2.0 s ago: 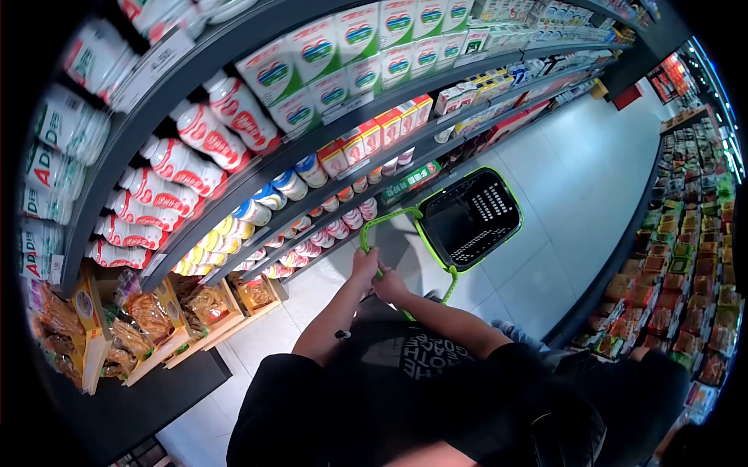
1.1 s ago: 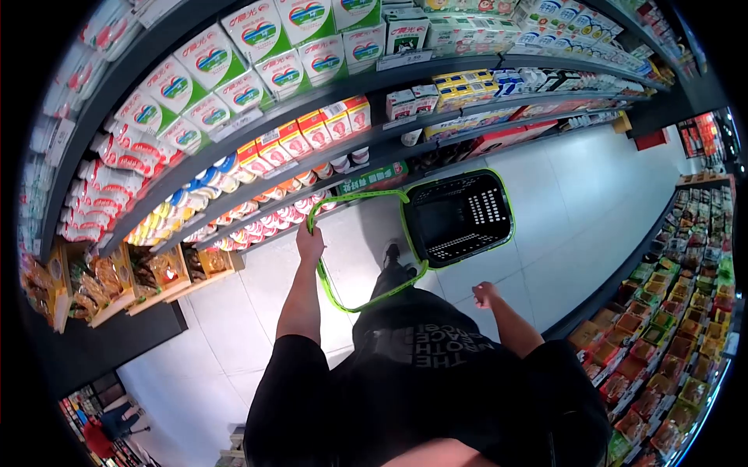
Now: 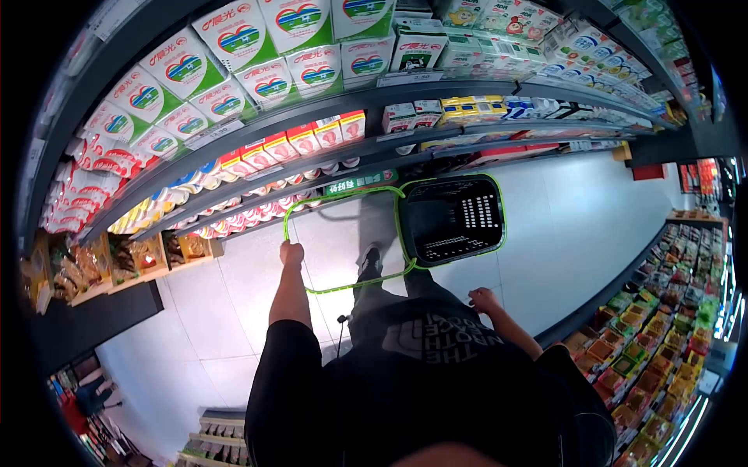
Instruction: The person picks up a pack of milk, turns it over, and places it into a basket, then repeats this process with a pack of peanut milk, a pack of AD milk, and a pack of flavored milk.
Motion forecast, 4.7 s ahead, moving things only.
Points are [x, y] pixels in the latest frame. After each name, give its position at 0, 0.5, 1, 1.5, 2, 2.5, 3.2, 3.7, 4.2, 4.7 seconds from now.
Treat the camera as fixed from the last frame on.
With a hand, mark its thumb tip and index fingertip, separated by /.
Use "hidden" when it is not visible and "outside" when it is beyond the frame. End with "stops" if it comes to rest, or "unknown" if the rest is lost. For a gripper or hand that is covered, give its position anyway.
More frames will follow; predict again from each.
black shopping basket with green handle: [451, 221] [467, 231] stops
white and green milk pack with heart logos: [298, 22] [298, 22] [298, 22] [298, 18] [322, 62] [466, 246] [478, 248] [512, 304] [481, 298] [470, 272]
left hand: [295, 245]/[289, 239] [350, 327]/[350, 328] [350, 285]/[350, 283] [335, 313]/[336, 310] [294, 213]/[309, 180] [351, 257]/[389, 221] [459, 344]/[452, 234] [514, 386]/[536, 272] [511, 403]/[484, 240] [418, 276]/[436, 249]
right hand: [469, 294]/[469, 296] [477, 251]/[478, 256] [443, 48]/outside [345, 7]/outside [378, 112]/[420, 32] [568, 271]/[552, 159] [549, 213]/[504, 205] [528, 240]/[493, 238] [531, 230]/[494, 228] [559, 231]/[521, 211]

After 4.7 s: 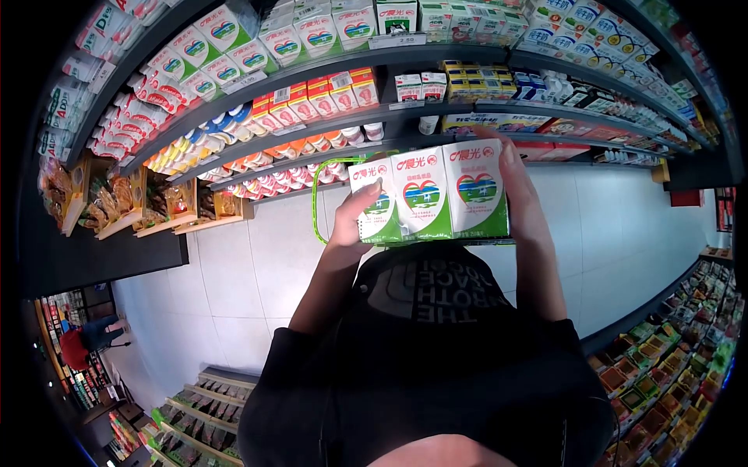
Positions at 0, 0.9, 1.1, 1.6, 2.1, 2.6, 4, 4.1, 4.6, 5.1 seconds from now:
white and green milk pack with heart logos: [428, 193] [437, 200] [432, 203] [420, 216] [414, 205] [424, 216] [480, 196] [477, 196] [478, 204] [475, 205]
left hand: [370, 182]/[400, 171] [364, 176]/[416, 158] [357, 181]/[413, 160] [351, 188]/[409, 170] [350, 194]/[403, 171] [389, 208]/[396, 169] [438, 255]/[426, 237] [434, 261]/[422, 243] [428, 269]/[415, 252] [415, 284]/[400, 273]
right hand: [511, 143]/[478, 133] [474, 230]/[508, 106] [463, 231]/[497, 107] [436, 218]/[465, 117] [432, 196]/[445, 128] [453, 219]/[462, 192] [491, 199]/[489, 190] [488, 198]/[486, 191] [485, 209]/[484, 199] [487, 207]/[486, 201]

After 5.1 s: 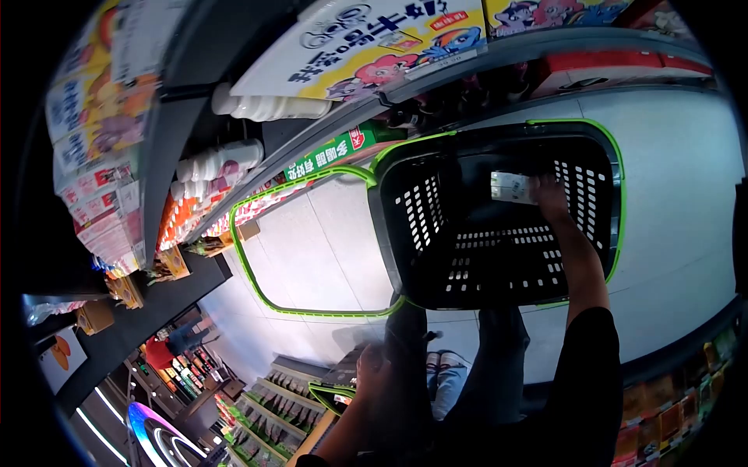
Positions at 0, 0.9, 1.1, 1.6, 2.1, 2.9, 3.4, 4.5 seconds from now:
white and green milk pack with heart logos: [517, 188] [543, 192] [540, 187] [543, 189] [543, 189] [543, 189] hidden hidden
left hand: [388, 365]/[368, 346] [381, 364]/[360, 349] [380, 358]/[359, 343] [374, 358]/[352, 340] [299, 369]/[271, 345] [253, 357]/[262, 353] [114, 308]/[88, 292] [109, 253]/[85, 228]
right hand: [539, 191]/[538, 179] [528, 204]/[526, 196] [520, 197]/[518, 190] [520, 218]/[509, 191] [553, 391]/[579, 368] [392, 348]/[411, 338] [108, 328]/[78, 301] [97, 257]/[71, 224]

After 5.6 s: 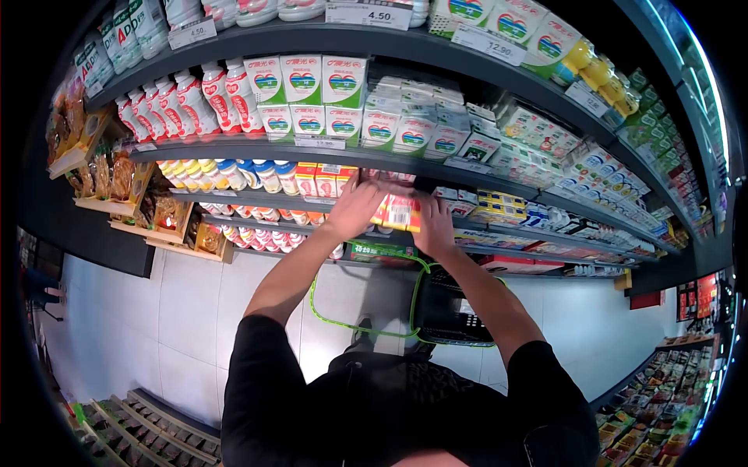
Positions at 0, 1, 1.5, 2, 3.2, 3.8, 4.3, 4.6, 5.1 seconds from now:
red and white peanut milk pack: [396, 211] [426, 329] [428, 334] [430, 322] [484, 338] [476, 350] [474, 355] [468, 358] [428, 338]
left hand: [368, 208]/[386, 189] [380, 285]/[417, 290] [367, 289]/[405, 297] [369, 272]/[394, 279] [456, 399]/[478, 293] [452, 398]/[470, 296] [443, 409]/[467, 302] [429, 410]/[463, 305] [426, 313]/[434, 299]
right hand: [419, 226]/[419, 196] [489, 301]/[460, 297] [494, 297]/[461, 293] [501, 284]/[470, 277] unknown

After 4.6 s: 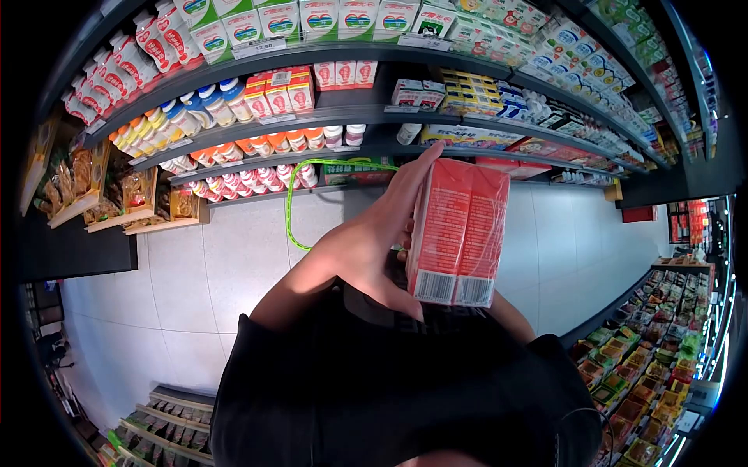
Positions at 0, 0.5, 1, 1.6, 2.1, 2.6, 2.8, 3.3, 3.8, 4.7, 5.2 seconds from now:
red and white peanut milk pack: [459, 232] [408, 225] [387, 203] [371, 216] [381, 199] [417, 205] [426, 214] [442, 240] [431, 225] [465, 222] [456, 229]
left hand: [420, 308]/[435, 148] [391, 174]/[400, 159] [344, 186]/[368, 180] [354, 180]/[403, 154] [305, 180]/[343, 157] [386, 206]/[355, 131] [393, 243]/[354, 142] [411, 284]/[381, 158] [401, 242]/[400, 171] [411, 280]/[386, 259] [393, 278]/[377, 255]

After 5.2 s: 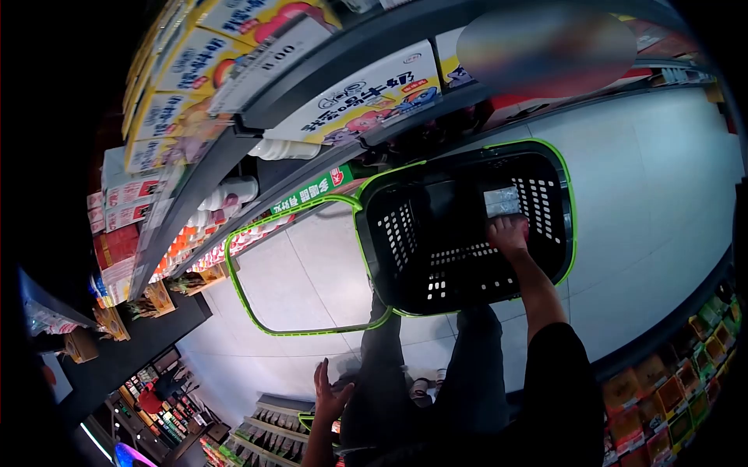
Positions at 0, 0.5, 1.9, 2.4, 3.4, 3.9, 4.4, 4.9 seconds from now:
left hand: [351, 389]/[325, 360] [348, 387]/[323, 364] [245, 349]/[252, 344] [268, 358]/[276, 353] [254, 390]/[248, 371] unknown
right hand: [496, 232]/[495, 225] [502, 248]/[503, 236] [384, 384]/[399, 375] [457, 393]/[454, 399] [521, 351]/[518, 355] [550, 343]/[548, 338] [543, 375]/[539, 379] [539, 337]/[536, 332]

